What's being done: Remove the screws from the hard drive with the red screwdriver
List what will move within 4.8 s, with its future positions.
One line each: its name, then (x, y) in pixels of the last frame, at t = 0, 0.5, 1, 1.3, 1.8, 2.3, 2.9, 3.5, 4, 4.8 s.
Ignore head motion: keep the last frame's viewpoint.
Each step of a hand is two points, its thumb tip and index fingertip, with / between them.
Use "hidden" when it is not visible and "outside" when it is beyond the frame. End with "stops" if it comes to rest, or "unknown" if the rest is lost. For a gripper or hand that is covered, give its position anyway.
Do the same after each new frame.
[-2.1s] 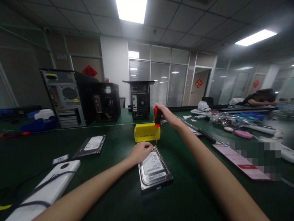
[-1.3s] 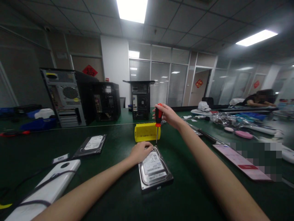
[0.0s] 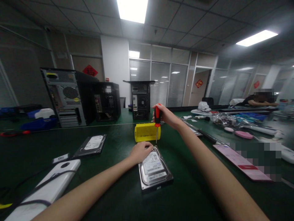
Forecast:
right hand: (157, 105)/(153, 108) (153, 110)/(157, 109) (157, 104)/(154, 109) (154, 106)/(154, 109) (153, 109)/(158, 109) (154, 105)/(154, 108) (153, 109)/(156, 104) stops

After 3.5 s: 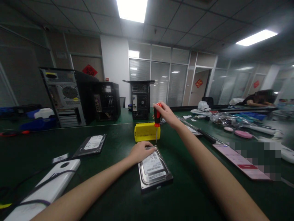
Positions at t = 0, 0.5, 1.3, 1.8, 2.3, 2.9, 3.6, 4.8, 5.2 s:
red and black screwdriver: (157, 120) (158, 120) (157, 120) (156, 120) (157, 120) (158, 121) (157, 120) (160, 114) (155, 122)
right hand: (154, 105)/(156, 108) (152, 108)/(155, 108) (153, 107)/(154, 107) (152, 109)/(155, 110) (155, 104)/(153, 106) (153, 108)/(157, 107) (152, 110)/(158, 112) (158, 105)/(163, 107) (155, 127)/(152, 120)

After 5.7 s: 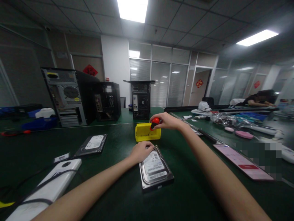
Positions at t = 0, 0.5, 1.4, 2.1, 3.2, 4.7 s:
left hand: (154, 146)/(155, 148) (154, 146)/(155, 148) (154, 146)/(155, 148) (154, 146)/(155, 148) (154, 146)/(155, 148) (148, 143)/(148, 143)

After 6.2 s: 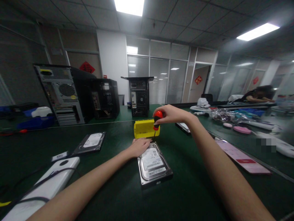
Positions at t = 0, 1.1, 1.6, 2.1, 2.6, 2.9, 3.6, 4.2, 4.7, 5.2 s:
red and black screwdriver: (157, 122) (156, 123) (155, 123) (156, 122) (163, 117) (162, 117) (157, 122) stops
left hand: (151, 141)/(154, 141) (152, 141)/(154, 142) (152, 142)/(154, 142) (153, 142)/(153, 142) (157, 138)/(159, 135) (150, 146)/(153, 146) (140, 158)/(141, 151) (141, 158)/(141, 151) (140, 156)/(142, 150) (130, 164)/(137, 165)
right hand: (157, 125)/(154, 118) (156, 124)/(154, 117) (156, 125)/(153, 117) (157, 122)/(155, 115) (165, 116)/(164, 110) (163, 118)/(161, 111) (158, 123)/(154, 114) stops

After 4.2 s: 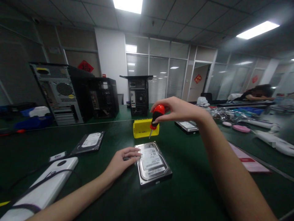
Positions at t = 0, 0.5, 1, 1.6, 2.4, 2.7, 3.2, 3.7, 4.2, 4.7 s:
red and black screwdriver: (155, 120) (156, 121) (157, 120) (157, 121) (158, 121) (158, 122) (156, 123) (158, 126) stops
left hand: (140, 157)/(140, 151) (139, 156)/(141, 150) (129, 164)/(136, 165) (128, 165)/(137, 161) (129, 165)/(132, 166) (128, 165)/(131, 166) (129, 163)/(132, 165) (130, 164)/(134, 164) stops

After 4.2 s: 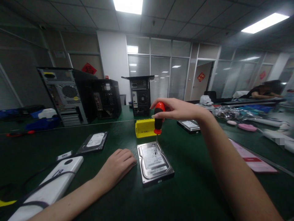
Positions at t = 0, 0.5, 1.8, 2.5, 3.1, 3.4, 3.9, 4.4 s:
left hand: (133, 161)/(135, 164) (133, 162)/(137, 163) (136, 159)/(142, 157) (137, 160)/(141, 159) (136, 160)/(139, 159) (136, 160)/(139, 159) (136, 161)/(140, 160) (135, 158)/(138, 158)

